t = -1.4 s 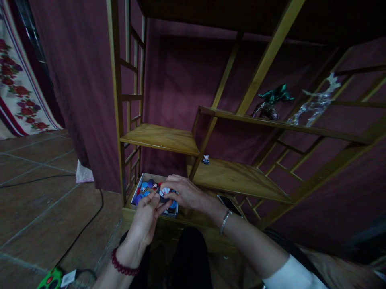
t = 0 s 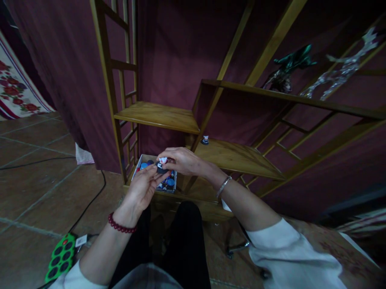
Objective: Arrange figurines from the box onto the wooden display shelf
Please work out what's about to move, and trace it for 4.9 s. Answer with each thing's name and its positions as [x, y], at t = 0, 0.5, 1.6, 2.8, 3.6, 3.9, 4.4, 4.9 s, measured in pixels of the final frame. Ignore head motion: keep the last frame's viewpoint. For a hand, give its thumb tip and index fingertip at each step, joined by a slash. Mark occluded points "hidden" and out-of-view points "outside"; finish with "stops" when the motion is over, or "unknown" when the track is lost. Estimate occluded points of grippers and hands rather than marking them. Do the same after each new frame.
small white cat figurine on dark round base: [162, 164] [162, 164] [163, 169] [165, 166] [166, 169] [167, 167] [168, 172] [183, 174]
left hand: [159, 166]/[162, 164] [161, 168]/[162, 167] [163, 170]/[164, 166] [163, 170]/[165, 165] [167, 171]/[167, 168] [166, 169]/[167, 165] [166, 175]/[166, 171] [182, 177]/[183, 172]
right hand: [162, 166]/[158, 162] [162, 169]/[159, 166] [162, 172]/[159, 168] [164, 170]/[161, 165] [165, 171]/[163, 168] [165, 171]/[162, 164] [168, 176]/[166, 170] [184, 178]/[178, 170]

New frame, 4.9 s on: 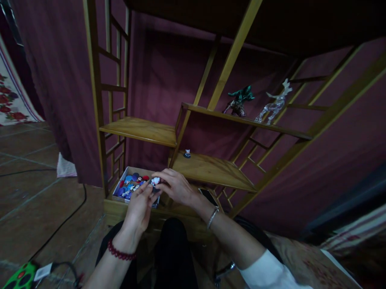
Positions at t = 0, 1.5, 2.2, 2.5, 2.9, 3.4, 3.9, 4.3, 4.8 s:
small white cat figurine on dark round base: [155, 183] [187, 181] [189, 177] [189, 180] [185, 184] [183, 181] [195, 178] stops
left hand: [154, 186]/[155, 181] [189, 184]/[189, 180] [190, 180]/[191, 174] [189, 182]/[190, 177] [187, 185]/[188, 180] [183, 184]/[185, 178] [193, 180]/[195, 176] [198, 180]/[199, 177] [197, 181]/[199, 178]
right hand: [156, 187]/[152, 180] [187, 183]/[184, 179] [189, 180]/[185, 175] [188, 181]/[184, 178] [184, 185]/[182, 184] [183, 183]/[179, 181] [195, 180]/[190, 174] [199, 180]/[195, 176] [198, 181]/[194, 178]

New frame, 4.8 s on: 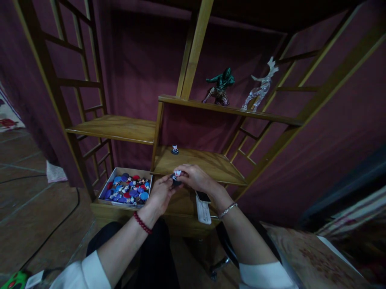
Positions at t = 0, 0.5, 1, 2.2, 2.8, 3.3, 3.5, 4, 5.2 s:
left hand: [175, 179]/[177, 175] [177, 179]/[178, 174] [177, 179]/[178, 175] [180, 178]/[181, 173] [182, 177]/[182, 172] [183, 178]/[183, 173] [183, 178]/[183, 172] [183, 178]/[184, 173] [181, 180]/[181, 174]

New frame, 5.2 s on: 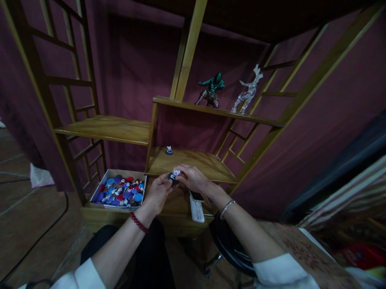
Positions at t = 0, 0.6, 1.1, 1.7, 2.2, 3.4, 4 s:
small white cat figurine on dark round base: [175, 175] [172, 174] [170, 176] [171, 174] [173, 176] [183, 166] [183, 162]
left hand: [175, 179]/[175, 174] [171, 180]/[171, 175] [170, 181]/[171, 175] [171, 179]/[171, 173] [172, 181]/[173, 174] [183, 171]/[183, 165] [185, 169]/[185, 162]
right hand: [176, 177]/[172, 174] [173, 178]/[169, 174] [171, 179]/[169, 175] [172, 176]/[168, 170] [173, 178]/[170, 174] [184, 168]/[180, 164] [183, 164]/[180, 160]

